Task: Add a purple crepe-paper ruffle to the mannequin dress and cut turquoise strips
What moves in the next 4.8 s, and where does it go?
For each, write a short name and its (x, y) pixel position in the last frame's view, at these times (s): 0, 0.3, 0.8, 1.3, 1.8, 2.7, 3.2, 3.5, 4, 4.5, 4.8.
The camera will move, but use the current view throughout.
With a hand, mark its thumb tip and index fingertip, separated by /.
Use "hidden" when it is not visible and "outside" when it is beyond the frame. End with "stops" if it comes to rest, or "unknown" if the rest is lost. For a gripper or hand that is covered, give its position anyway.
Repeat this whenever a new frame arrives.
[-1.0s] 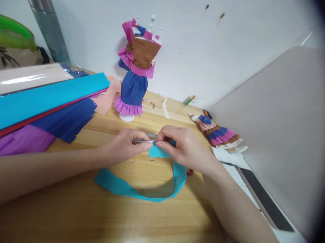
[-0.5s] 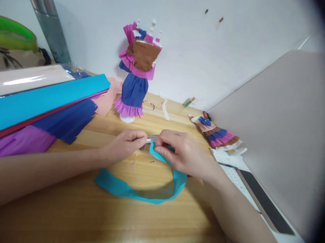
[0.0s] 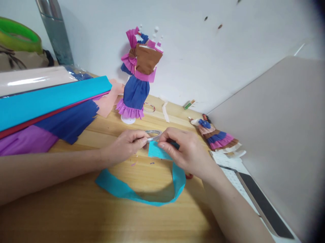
thin white tape roll: (152, 136) (152, 136) (149, 138) (143, 131) (143, 130) (144, 132) (143, 132) (144, 133) (144, 133) (148, 128) (150, 122)
left hand: (149, 140)/(147, 149) (149, 141)/(147, 151) (150, 143)/(143, 152) (143, 138)/(139, 146) (146, 138)/(142, 147) (145, 136)/(139, 145) (146, 137)/(141, 146) (146, 139)/(142, 148) (147, 142)/(146, 148) (149, 139)/(152, 129) (150, 132)/(142, 142)
right hand: (158, 141)/(162, 148) (158, 141)/(161, 146) (155, 142)/(158, 147) (155, 142)/(158, 144) (151, 143)/(151, 147) (156, 145)/(152, 146) (152, 144)/(155, 146) (151, 143)/(151, 147) (152, 141)/(156, 146) (155, 136)/(150, 135) (157, 132)/(154, 131)

